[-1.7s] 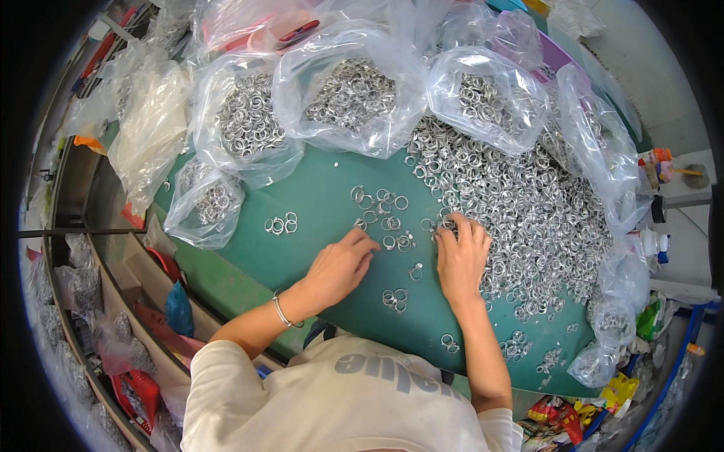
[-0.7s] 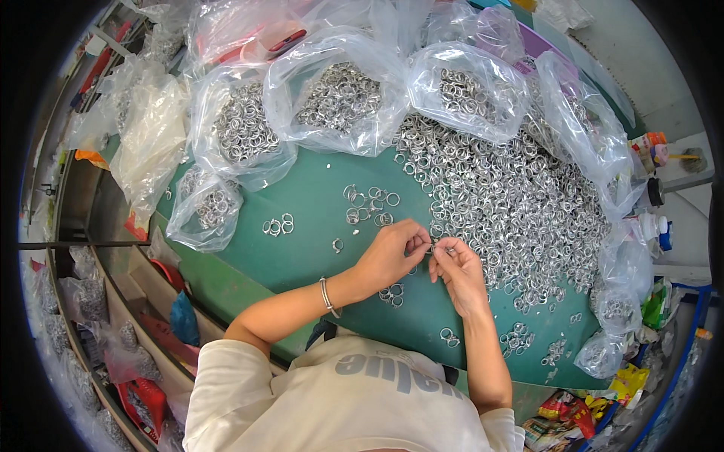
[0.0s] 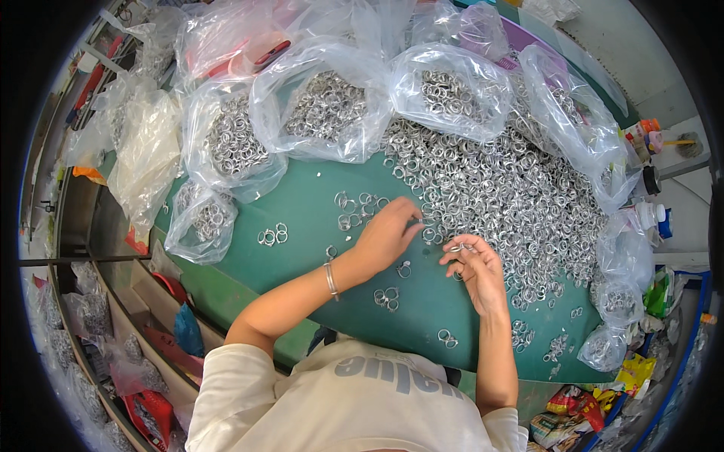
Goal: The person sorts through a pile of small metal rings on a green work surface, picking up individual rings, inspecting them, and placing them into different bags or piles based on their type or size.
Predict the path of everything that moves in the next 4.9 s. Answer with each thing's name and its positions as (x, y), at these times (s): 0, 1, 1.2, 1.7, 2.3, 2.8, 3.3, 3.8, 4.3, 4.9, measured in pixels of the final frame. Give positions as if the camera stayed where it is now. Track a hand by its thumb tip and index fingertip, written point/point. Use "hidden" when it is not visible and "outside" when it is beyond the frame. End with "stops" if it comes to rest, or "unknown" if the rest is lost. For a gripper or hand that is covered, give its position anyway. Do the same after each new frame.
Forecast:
small silver ring: (459, 247) (483, 324) (530, 329) hidden hidden hidden hidden hidden hidden hidden
left hand: (418, 227)/(420, 216) (410, 203)/(416, 197) (448, 256)/(456, 248) (490, 333)/(504, 320) (478, 245)/(497, 235) (500, 270)/(515, 259) (514, 304)/(527, 295) (515, 253)/(530, 245) (504, 259)/(520, 249) (505, 273)/(514, 268)
right hand: (460, 249)/(453, 242) (484, 327)/(482, 317) (527, 329)/(529, 322) (522, 324)/(536, 307) (549, 241)/(554, 233) (525, 318)/(529, 315) (535, 301)/(544, 289) (544, 297)/(552, 289) (525, 275)/(530, 273) (525, 286)/(533, 281)

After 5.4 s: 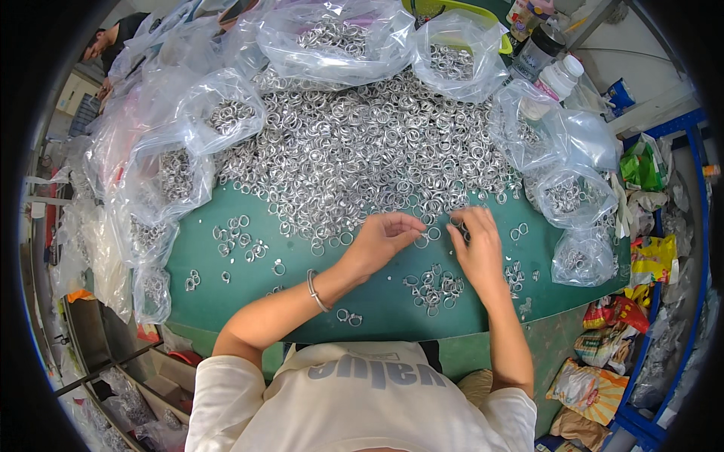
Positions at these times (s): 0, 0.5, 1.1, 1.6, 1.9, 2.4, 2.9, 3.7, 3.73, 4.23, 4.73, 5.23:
left hand: (416, 233)/(422, 228) (415, 245)/(422, 238) (375, 183)/(393, 154) (411, 211)/(421, 193) (355, 179)/(366, 165) (418, 242)/(435, 227) (372, 216)/(389, 198) (375, 199)/(383, 167) (376, 201)/(386, 169) (371, 182)/(375, 161) (365, 200)/(377, 187) (364, 231)/(367, 219)
right hand: (445, 234)/(450, 219) (467, 213)/(469, 206) (461, 178)/(465, 170) (413, 224)/(435, 190) (371, 221)/(373, 182) (466, 209)/(467, 205) (448, 224)/(453, 216) (419, 211)/(421, 202) (425, 209)/(427, 200) (419, 196)/(419, 178) (410, 209)/(416, 204) (405, 227)/(404, 225)

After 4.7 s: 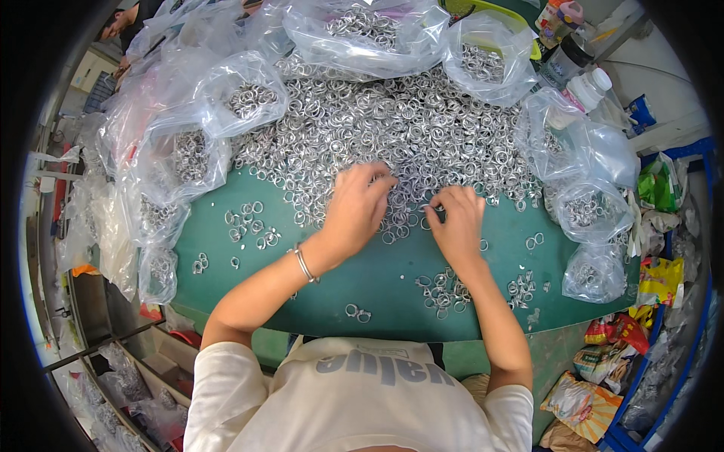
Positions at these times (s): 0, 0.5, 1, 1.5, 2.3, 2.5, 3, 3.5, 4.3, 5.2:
small silver ring: hidden hidden hidden (384, 223) (365, 231) (362, 232) (354, 227) (355, 241) (357, 264) hidden
left hand: (383, 196)/(396, 184) (379, 227)/(383, 215) (396, 244)/(402, 230) (378, 228)/(382, 215) (356, 233)/(362, 222) (354, 233)/(361, 222) (349, 236)/(355, 218) (372, 237)/(380, 222) (355, 270)/(368, 250) (213, 265)/(207, 252)
right hand: (427, 208)/(434, 204) (421, 226)/(420, 224) (452, 232)/(454, 229) (431, 234)/(435, 228) (389, 233)/(397, 228) (407, 231)/(414, 230) (392, 232)/(398, 228) (413, 232)/(417, 227) (372, 268)/(371, 260) (330, 271)/(323, 268)

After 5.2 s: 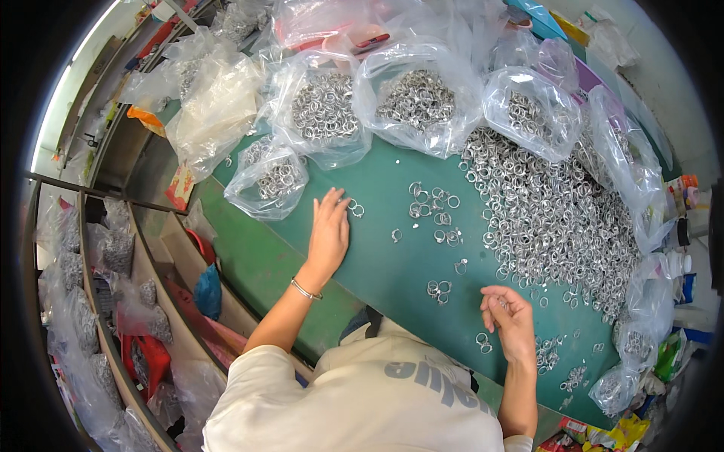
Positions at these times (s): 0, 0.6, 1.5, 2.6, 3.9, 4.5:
left hand: (345, 215)/(348, 198) (411, 272)/(423, 257) (432, 260)/(441, 240) (435, 233)/(444, 215) (439, 280)/(443, 273) (403, 218)/(403, 211)
right hand: (490, 298)/(483, 292) (474, 295)/(474, 288) (464, 283)/(468, 279) (454, 250)/(459, 246) (458, 292)/(463, 284) (458, 285)/(463, 270)

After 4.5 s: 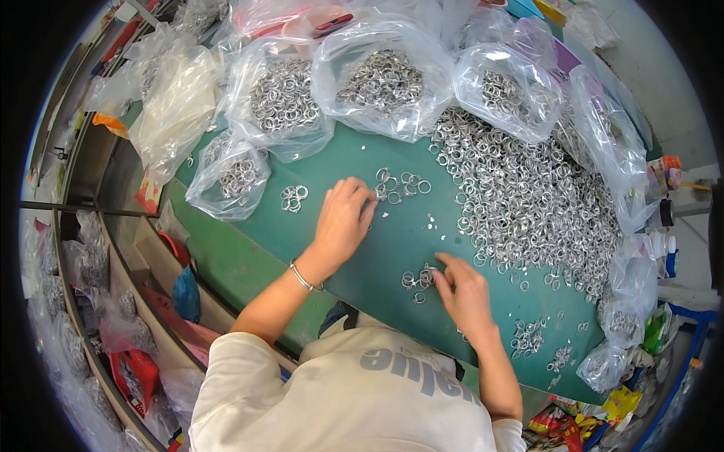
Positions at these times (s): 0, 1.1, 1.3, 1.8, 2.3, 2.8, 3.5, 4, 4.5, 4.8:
small silver ring: hidden hidden hidden (366, 187) (363, 186) (415, 216) (552, 15) hidden hidden hidden
small bunch of silver rings: hidden hidden hidden hidden hidden hidden hidden hidden (396, 196) (420, 203)
left hand: (372, 206)/(372, 199) (379, 186)/(382, 174) (375, 181)/(380, 174) (360, 183)/(367, 173) (357, 186)/(367, 173) (404, 215)/(409, 214) (561, 24)/(553, 11) (376, 141)/(385, 131) (357, 202)/(358, 180) (361, 202)/(362, 180)
right hand: (435, 273)/(438, 258) (416, 262)/(418, 252) (416, 240)/(419, 227) (397, 192)/(399, 180) (398, 201)/(397, 198) (431, 212)/(418, 215) (471, 236)/(460, 240) (457, 241)/(445, 244) (395, 203)/(397, 195) (424, 196)/(425, 198)

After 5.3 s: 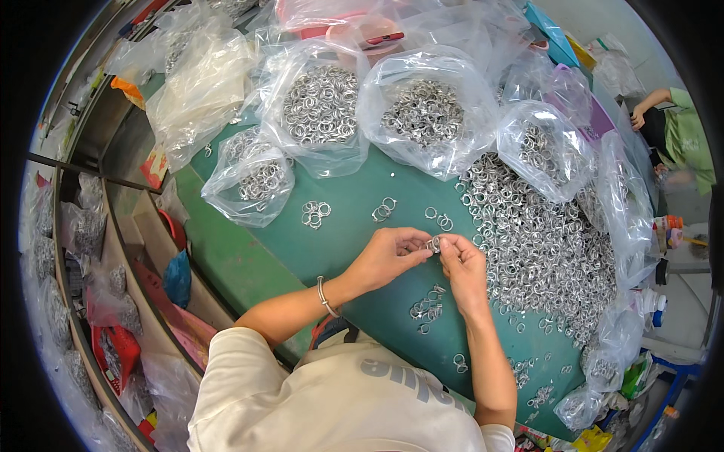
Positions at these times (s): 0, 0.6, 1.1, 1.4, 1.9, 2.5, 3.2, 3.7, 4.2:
small bunch of silver rings: (436, 244) (441, 255) (442, 259) (445, 260) (442, 269) (442, 283) (438, 291) (435, 299) (433, 307)
left hand: (426, 254)/(430, 241) (430, 257)/(438, 246) (430, 245)/(436, 248) (430, 247)/(440, 253) (434, 261)/(443, 256) (433, 283)/(431, 273) (423, 290)/(431, 284) (420, 297)/(427, 291) (422, 313)/(426, 305)
right hand: (442, 239)/(432, 241) (455, 250)/(446, 248) (451, 263)/(443, 260) (458, 262)/(446, 264) (451, 270)/(434, 279) (449, 283)/(442, 286) (450, 286)/(441, 298) (435, 305)/(433, 307) (444, 305)/(435, 313)

